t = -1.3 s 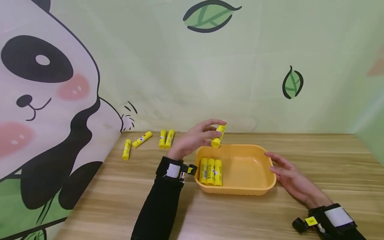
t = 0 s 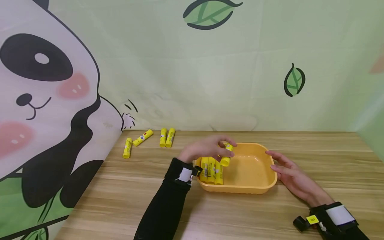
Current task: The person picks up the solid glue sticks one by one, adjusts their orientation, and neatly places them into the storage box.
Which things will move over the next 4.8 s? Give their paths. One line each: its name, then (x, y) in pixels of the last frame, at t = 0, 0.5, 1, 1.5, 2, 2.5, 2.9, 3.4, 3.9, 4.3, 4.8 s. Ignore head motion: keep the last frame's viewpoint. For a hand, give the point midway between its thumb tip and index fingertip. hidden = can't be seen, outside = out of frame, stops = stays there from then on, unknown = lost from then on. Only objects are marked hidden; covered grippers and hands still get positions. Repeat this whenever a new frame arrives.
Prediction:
yellow glue stick: (227, 155) (227, 157) (227, 157) (228, 163) (228, 166) (229, 170) stops
left hand: (229, 149) (230, 152) (229, 154) (230, 159) (230, 161) (230, 164) stops

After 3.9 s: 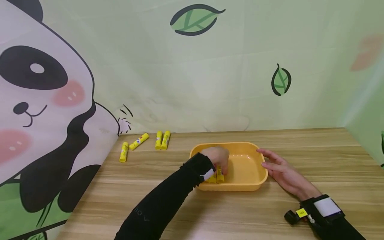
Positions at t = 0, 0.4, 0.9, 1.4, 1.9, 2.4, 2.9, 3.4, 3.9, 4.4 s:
left hand: (220, 165) (220, 164) (221, 162) (226, 157) (228, 150) (229, 145) (225, 141) (219, 138) (214, 137) (206, 136)

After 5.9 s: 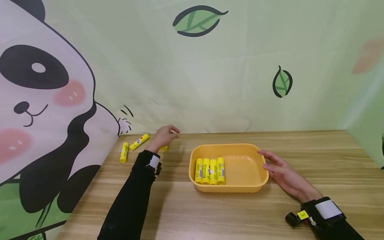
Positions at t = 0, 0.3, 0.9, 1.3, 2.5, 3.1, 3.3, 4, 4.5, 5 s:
yellow glue stick: (164, 147) (164, 147) (164, 147) (168, 140) (172, 145) (177, 143) (180, 142) (188, 144) (192, 142) (200, 141)
left hand: (178, 133) (175, 133) (173, 134) (173, 138) (175, 142) (180, 138) (183, 137) (191, 139) (195, 138) (201, 138)

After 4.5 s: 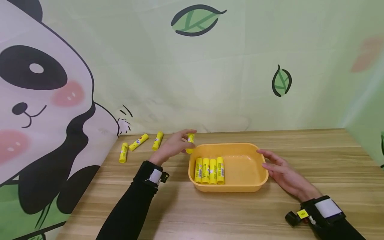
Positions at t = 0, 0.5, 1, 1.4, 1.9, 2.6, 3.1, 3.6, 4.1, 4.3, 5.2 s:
yellow glue stick: (190, 143) (197, 141) (206, 146) (212, 152) (221, 153) (228, 159) (229, 161) (230, 165) (230, 169) stops
left hand: (195, 137) (200, 137) (209, 141) (214, 147) (222, 150) (229, 155) (230, 157) (231, 161) (231, 164) (230, 166) (232, 160)

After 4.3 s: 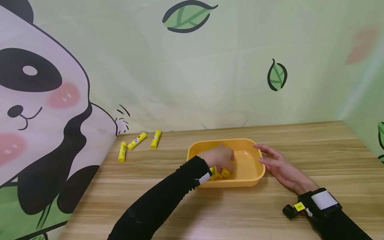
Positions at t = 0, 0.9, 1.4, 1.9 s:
left hand: (228, 162) (229, 156) (224, 146) unknown

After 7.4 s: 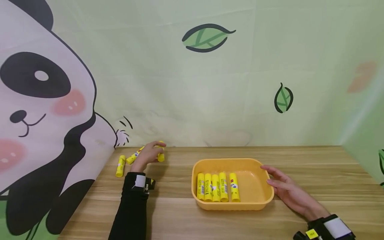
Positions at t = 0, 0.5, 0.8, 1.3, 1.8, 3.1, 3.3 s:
yellow glue stick: (161, 151) (165, 149) (168, 150) (173, 151) (180, 152) (197, 155) (199, 155)
left hand: (165, 146) (169, 145) (172, 145) (177, 147) (183, 148) (199, 152) (201, 153)

